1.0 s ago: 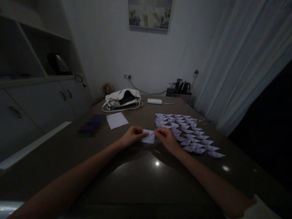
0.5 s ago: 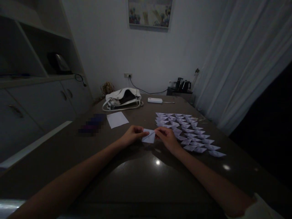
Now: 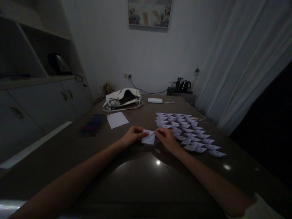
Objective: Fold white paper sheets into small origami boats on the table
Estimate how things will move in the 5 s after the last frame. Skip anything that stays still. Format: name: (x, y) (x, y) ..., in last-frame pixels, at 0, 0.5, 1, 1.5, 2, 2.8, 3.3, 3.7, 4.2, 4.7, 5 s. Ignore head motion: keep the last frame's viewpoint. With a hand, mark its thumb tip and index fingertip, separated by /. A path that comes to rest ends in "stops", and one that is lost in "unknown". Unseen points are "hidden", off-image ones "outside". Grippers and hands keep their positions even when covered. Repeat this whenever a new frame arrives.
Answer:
folded white origami paper: (149, 137) (150, 142) (147, 143) (147, 141) (152, 138) (152, 145) (151, 146) stops
left hand: (150, 134)/(144, 137) (151, 139)/(146, 141) (147, 140)/(144, 142) (148, 138)/(145, 140) (150, 134)/(148, 139) (147, 143)/(147, 141) (147, 144)/(148, 143) stops
right hand: (154, 131)/(154, 136) (153, 136)/(154, 139) (153, 139)/(152, 139) (150, 138)/(151, 137) (150, 135)/(151, 139) (151, 143)/(153, 145) (153, 138)/(152, 139) (152, 142)/(152, 141) (152, 145)/(152, 143) (152, 149)/(151, 145) (150, 156)/(150, 146)

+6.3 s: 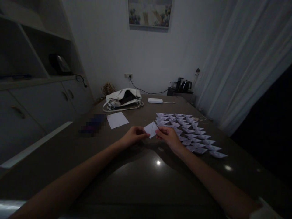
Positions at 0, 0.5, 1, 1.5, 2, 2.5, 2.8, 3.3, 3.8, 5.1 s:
folded white origami paper: (151, 130) (150, 130) (149, 131) (146, 131) (150, 128) (150, 133) (151, 141) (150, 144) (152, 143) (148, 144)
left hand: (150, 135)/(147, 137) (151, 136)/(150, 135) (150, 130)/(146, 135) (149, 131)/(147, 134) (149, 132)/(145, 137) (146, 130)/(147, 126) (149, 146)/(151, 142) (148, 140)/(151, 141) (149, 141)/(151, 141) (147, 141)/(148, 138)
right hand: (154, 131)/(154, 132) (150, 140)/(152, 141) (150, 140)/(152, 141) (151, 138)/(152, 140) (155, 133)/(155, 136) (156, 136)/(156, 139) (159, 141)/(158, 141) (152, 142)/(152, 142) (153, 146)/(152, 142) (154, 146)/(151, 143)

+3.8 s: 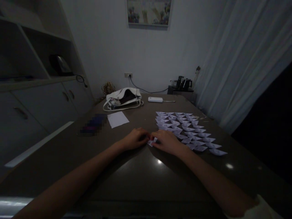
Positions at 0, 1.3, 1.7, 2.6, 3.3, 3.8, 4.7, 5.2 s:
folded white origami paper: (152, 142) (148, 143) (148, 138) (150, 135) stops
left hand: (148, 140)/(151, 139) (147, 139)/(148, 137) (148, 135)/(146, 134) (151, 143)/(154, 128) (151, 137)/(155, 131) (152, 136)/(155, 136) (152, 136)/(155, 135) (152, 135)/(153, 139)
right hand: (153, 144)/(152, 141) (154, 144)/(150, 141) (152, 139)/(150, 134) (153, 131)/(153, 126) (152, 132)/(151, 128) (154, 130)/(152, 129) stops

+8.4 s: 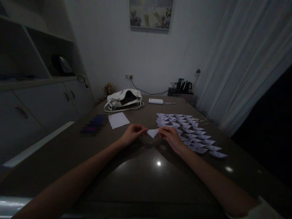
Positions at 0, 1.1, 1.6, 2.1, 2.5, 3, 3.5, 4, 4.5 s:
folded white origami paper: (152, 133) (150, 147) (150, 149) stops
left hand: (148, 129)/(146, 135) (150, 147)/(151, 145) (150, 149)/(150, 147) stops
right hand: (158, 130)/(158, 132) (155, 139)/(154, 140) (153, 146)/(153, 145) (154, 141)/(154, 141) (155, 140)/(155, 141) (154, 141)/(154, 142) (153, 146)/(152, 147) (153, 149)/(153, 150) (154, 147)/(154, 147)

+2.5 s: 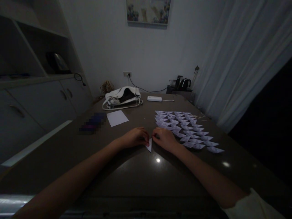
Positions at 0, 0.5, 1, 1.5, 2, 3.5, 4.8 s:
right hand: (154, 137)/(154, 138) (153, 138)/(153, 139) (152, 143)/(151, 144) (152, 146)/(152, 147) (153, 144)/(153, 144) (151, 153)/(151, 153) (152, 151)/(151, 150)

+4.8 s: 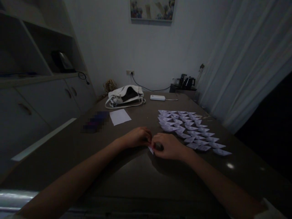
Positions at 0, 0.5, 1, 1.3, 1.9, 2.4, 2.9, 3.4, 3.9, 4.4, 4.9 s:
folded white origami paper: (151, 148) (152, 147) (152, 146) (152, 145) (152, 146) (150, 148) (152, 142) (151, 137) (152, 133) (152, 134) (152, 136)
left hand: (151, 146)/(150, 145) (152, 147)/(150, 146) (152, 147)/(150, 145) (152, 147)/(150, 145) (152, 147)/(150, 145) (151, 146)/(149, 144) (151, 145)/(152, 139) (152, 144)/(150, 138) (153, 137)/(153, 130) (153, 136)/(154, 134) (153, 137)/(153, 134)
right hand: (154, 151)/(154, 150) (155, 144)/(155, 144) (155, 141)/(156, 141) (157, 137)/(157, 137) (156, 141)/(156, 141) (155, 154)/(154, 154) (155, 146)/(154, 142) (156, 139)/(153, 138) (153, 133)/(155, 129) (153, 133)/(155, 130) (151, 134)/(154, 134)

